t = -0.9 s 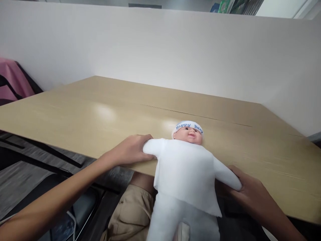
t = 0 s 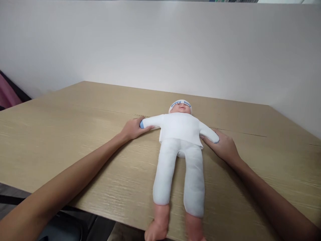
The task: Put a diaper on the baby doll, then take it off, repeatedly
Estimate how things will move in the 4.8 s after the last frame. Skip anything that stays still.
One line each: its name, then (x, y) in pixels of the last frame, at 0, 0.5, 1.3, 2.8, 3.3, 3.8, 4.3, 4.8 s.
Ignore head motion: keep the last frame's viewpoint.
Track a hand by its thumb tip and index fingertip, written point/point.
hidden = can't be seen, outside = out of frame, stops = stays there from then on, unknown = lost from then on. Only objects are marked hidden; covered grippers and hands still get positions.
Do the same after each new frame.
baby doll in white outfit: (181, 137) (181, 128) (180, 126) (185, 143) stops
left hand: (153, 126)/(145, 123) (155, 119)/(148, 111) (151, 121)/(147, 114) outside unknown
right hand: (203, 136)/(209, 138) (200, 126)/(208, 128) (203, 130)/(208, 127) outside unknown

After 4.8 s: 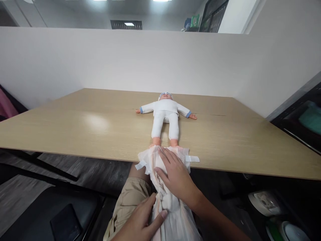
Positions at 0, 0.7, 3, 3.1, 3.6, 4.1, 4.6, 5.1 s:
baby doll in white outfit: (166, 112) (166, 112) (161, 103) (163, 103) (164, 110) (163, 106) stops
white disposable diaper: (167, 194) (164, 175) (159, 125) (160, 124) (160, 124) (159, 123) (161, 108) (163, 111)
left hand: (167, 211)/(168, 198) (154, 140)/(175, 138) (170, 119)/(174, 109) (168, 121)/(173, 111) (141, 132)/(154, 130) (151, 139)/(152, 133) (156, 105)/(155, 109) (159, 103)/(156, 108)
right hand: (157, 167)/(156, 150) (159, 167)/(157, 152) (171, 121)/(171, 109) (170, 121)/(168, 108) (182, 132)/(172, 134) (169, 141)/(167, 132) (174, 111)/(173, 113) (170, 105)/(169, 109)

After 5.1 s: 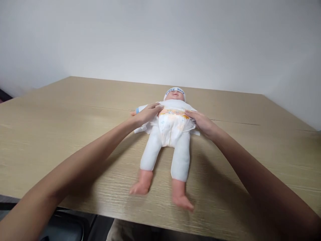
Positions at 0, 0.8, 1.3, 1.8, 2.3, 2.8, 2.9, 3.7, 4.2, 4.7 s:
white disposable diaper: (172, 127) (174, 142) (174, 143) (172, 143) (172, 144) (173, 144) (173, 143) (181, 139) (161, 138) (159, 137)
left hand: (165, 107)/(160, 113) (197, 129)/(191, 122) (193, 134)/(190, 122) (193, 134)/(189, 121) (193, 134)/(189, 121) (194, 135)/(189, 121) (193, 135)/(189, 121) (176, 118)/(179, 107) (147, 133)/(139, 132) (148, 116)/(139, 124)
right hand: (182, 111)/(179, 115) (198, 137)/(203, 138) (197, 136)/(202, 141) (211, 120)/(211, 127) (195, 136)/(202, 139) (200, 125)/(205, 133) (192, 122)/(199, 129) (189, 138)/(183, 121) (161, 124)/(158, 121) (154, 127)/(154, 110)

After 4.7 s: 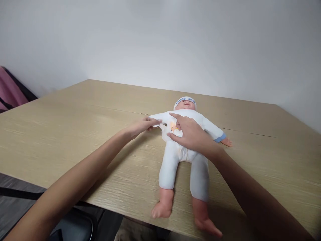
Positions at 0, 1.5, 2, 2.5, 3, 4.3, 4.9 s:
white disposable diaper: (181, 145) (186, 141) stops
left hand: (164, 122)/(154, 129) (181, 162)/(173, 163) (183, 154)/(172, 155) (181, 155)/(176, 154) (181, 152)/(168, 140) (181, 143)/(179, 147) (179, 138)/(175, 145)
right hand: (169, 133)/(169, 116) (193, 159)/(196, 163) (189, 161)/(189, 158) (186, 163)/(189, 157) (195, 153)/(205, 151) (196, 147)/(196, 154) (196, 149)/(197, 155)

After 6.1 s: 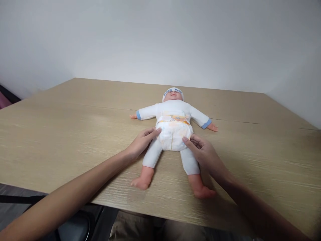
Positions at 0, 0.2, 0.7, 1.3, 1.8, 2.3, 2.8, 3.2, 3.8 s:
baby doll in white outfit: (173, 119) (173, 119) (173, 119) (175, 123) (175, 120) outside outside outside outside
white disposable diaper: (174, 134) (174, 134) (174, 132) (176, 137) (176, 134) outside outside outside outside
left hand: (163, 128)/(159, 137) (163, 130)/(160, 138) (150, 125)/(149, 116) (152, 116)/(149, 110) (152, 115)/(148, 112) outside/(129, 233) outside outside outside
right hand: (181, 137)/(181, 141) (182, 144)/(180, 138) (200, 129)/(202, 122) (192, 119)/(193, 110) (193, 118)/(193, 112) (244, 181)/(222, 152) outside outside outside

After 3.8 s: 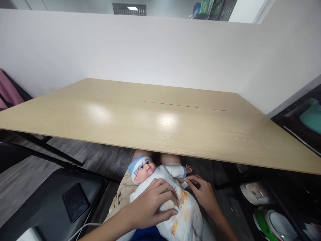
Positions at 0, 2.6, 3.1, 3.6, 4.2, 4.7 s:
baby doll in white outfit: (168, 199) (160, 208) (159, 209) (159, 209) (154, 212) (156, 227)
white disposable diaper: (183, 216) hidden hidden (173, 161) stops
left hand: (178, 213)/(178, 206) outside/(201, 230) outside/(200, 229) outside/(200, 229) outside (124, 225)/(123, 194)

